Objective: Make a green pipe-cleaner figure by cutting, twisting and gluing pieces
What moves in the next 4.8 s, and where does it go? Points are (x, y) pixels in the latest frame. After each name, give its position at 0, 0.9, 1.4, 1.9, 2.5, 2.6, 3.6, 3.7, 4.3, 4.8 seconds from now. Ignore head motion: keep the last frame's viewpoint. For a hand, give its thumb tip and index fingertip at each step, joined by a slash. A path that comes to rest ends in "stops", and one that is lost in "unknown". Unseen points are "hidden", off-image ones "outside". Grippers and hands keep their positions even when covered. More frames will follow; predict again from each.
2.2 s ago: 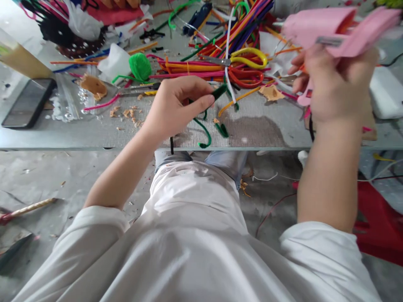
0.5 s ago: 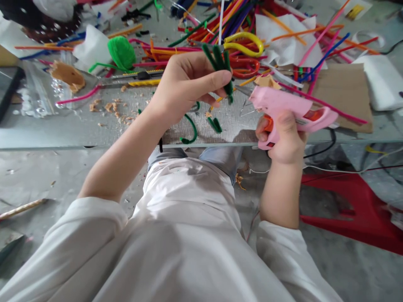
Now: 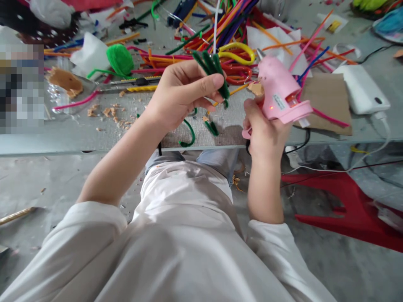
pink hot glue gun: (278, 91) (270, 115) (269, 115) (272, 120) (269, 108) stops
fan of dark green pipe-cleaner pieces: (213, 70) (207, 73) (206, 71) (195, 65) (191, 129) (191, 129) (189, 135) (189, 136) (188, 135) (191, 136)
small V-shaped green pipe-cleaner piece: (212, 128) (212, 128) (212, 128) (212, 128) (210, 129) (210, 128) (202, 132) (201, 131) (199, 134) (200, 135)
left hand: (224, 81)/(216, 87) (220, 84)/(207, 92) (218, 83)/(208, 90) (211, 76)/(200, 72) (196, 136)/(196, 128) (195, 137)/(196, 130) (192, 137)/(196, 138) stops
right hand: (246, 95)/(254, 110) (259, 119)/(249, 133) (258, 120)/(250, 135) (254, 126)/(259, 128) (217, 136)/(211, 134) (217, 134)/(211, 134) (204, 136)/(211, 139) stops

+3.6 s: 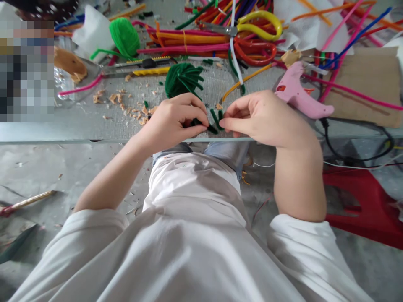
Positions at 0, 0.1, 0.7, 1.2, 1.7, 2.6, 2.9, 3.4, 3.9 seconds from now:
fan of dark green pipe-cleaner pieces: (201, 124) (201, 124) (200, 124) (203, 125) (211, 125) stops
left hand: (204, 126)/(208, 128) (204, 126)/(209, 128) (203, 126)/(209, 128) (204, 126)/(209, 129) (208, 130)/(212, 131) (215, 128)/(218, 126) stops
right hand: (218, 125)/(226, 128) (215, 125)/(225, 129) (215, 126)/(221, 128) (215, 128)/(222, 129) (217, 120)/(223, 123) (228, 130)/(220, 130) (225, 132)/(219, 128) (224, 131)/(217, 132) (226, 132)/(218, 131)

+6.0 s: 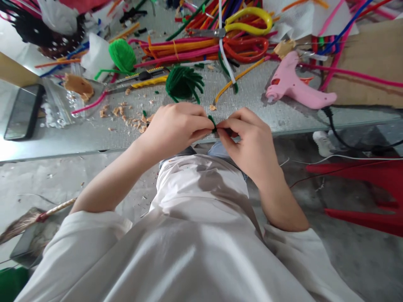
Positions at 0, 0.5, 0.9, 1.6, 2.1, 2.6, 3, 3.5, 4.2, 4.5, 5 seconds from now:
fan of dark green pipe-cleaner pieces: (212, 124) (204, 124) (203, 122) (207, 128) (208, 130) (209, 121) (215, 103) (213, 115) (212, 123) (213, 119) (210, 124)
left hand: (210, 129)/(212, 132) (216, 128)/(212, 131) (208, 147)/(212, 131) (208, 133)/(211, 127) (203, 131)/(203, 133) (205, 121)/(208, 121) (222, 128)/(211, 136) (211, 139)/(207, 145) (215, 154)/(206, 150) (211, 147)/(206, 153) (208, 149)/(202, 154)
right hand: (223, 128)/(216, 133) (227, 138)/(213, 135) (224, 150)/(218, 149) (225, 156)/(222, 163) (232, 148)/(227, 155) (218, 129)/(215, 135) (220, 122)/(221, 135) (210, 140)/(220, 142) (205, 140)/(215, 146) (209, 138)/(218, 145) (203, 139)/(210, 147)

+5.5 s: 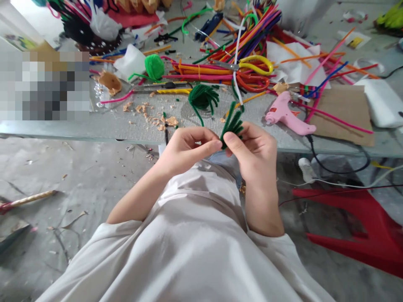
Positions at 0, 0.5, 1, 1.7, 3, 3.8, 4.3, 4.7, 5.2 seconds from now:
fan of dark green pipe-cleaner pieces: (232, 123) (236, 129) (239, 138) (239, 137) (229, 131) (217, 108) (203, 58) (182, 17) (179, 21)
scissors with yellow and orange handles: (247, 70) (247, 70) (247, 70) (247, 70) (247, 70) (247, 70) (242, 72) (253, 55) (234, 81)
left hand: (227, 145)/(218, 152) (221, 148)/(220, 142) (215, 155)/(220, 154) (217, 153)/(219, 149) (215, 138)/(206, 144) (226, 126)/(219, 137) (206, 75)/(201, 95) (184, 44)/(182, 62) (185, 46)/(180, 63)
right hand: (223, 133)/(231, 142) (222, 139)/(224, 141) (217, 150)/(223, 154) (218, 145)/(220, 145) (236, 128)/(234, 146) (218, 121)/(221, 124) (249, 84)/(249, 68) (251, 72)/(262, 54) (224, 88)/(234, 91)

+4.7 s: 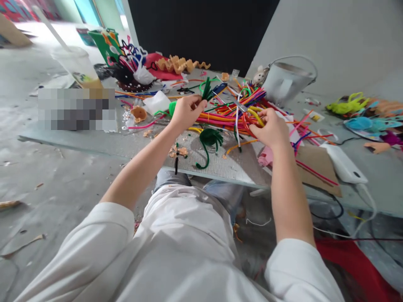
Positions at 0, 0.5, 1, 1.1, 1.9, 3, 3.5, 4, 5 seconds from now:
fan of dark green pipe-cleaner pieces: (207, 91) (205, 92) (207, 93) (207, 92) (211, 99) (209, 103) (208, 100) (210, 102) (208, 97)
scissors with yellow and orange handles: (251, 117) (238, 132) (237, 133) (237, 133) (235, 132) stops
left hand: (205, 104)/(202, 113) (205, 105)/(200, 114) (206, 105)/(201, 114) (206, 105)/(202, 113) (208, 108)/(204, 111) (208, 112)/(201, 113) (208, 110)/(202, 114) (210, 113)/(200, 115) (211, 108)/(206, 111)
right hand: (249, 126)/(257, 117) (230, 134)/(236, 137) (228, 135)/(234, 138) (228, 135)/(234, 138) (228, 132)/(235, 141) (224, 133)/(233, 140) stops

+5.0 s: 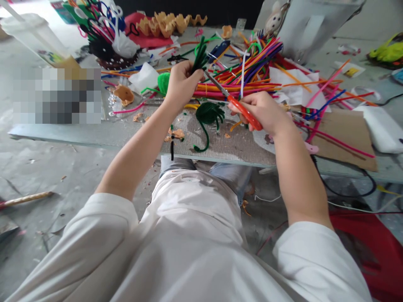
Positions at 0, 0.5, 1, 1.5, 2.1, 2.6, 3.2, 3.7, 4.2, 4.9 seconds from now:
fan of dark green pipe-cleaner pieces: (200, 56) (199, 56) (202, 57) (204, 62) (204, 66) (206, 65) (207, 65) (208, 67) stops
left hand: (206, 72)/(200, 78) (206, 69)/(200, 78) (203, 74)/(200, 80) (206, 78)/(203, 84) (206, 83)/(202, 88) unknown
right hand: (223, 102)/(234, 115) (224, 102)/(235, 115) (224, 103)/(235, 116) (222, 102)/(238, 118) (223, 105)/(234, 117) (225, 103)/(240, 118) (228, 103)/(240, 118) (229, 103)/(240, 115) (227, 104)/(244, 118) (227, 103)/(242, 120)

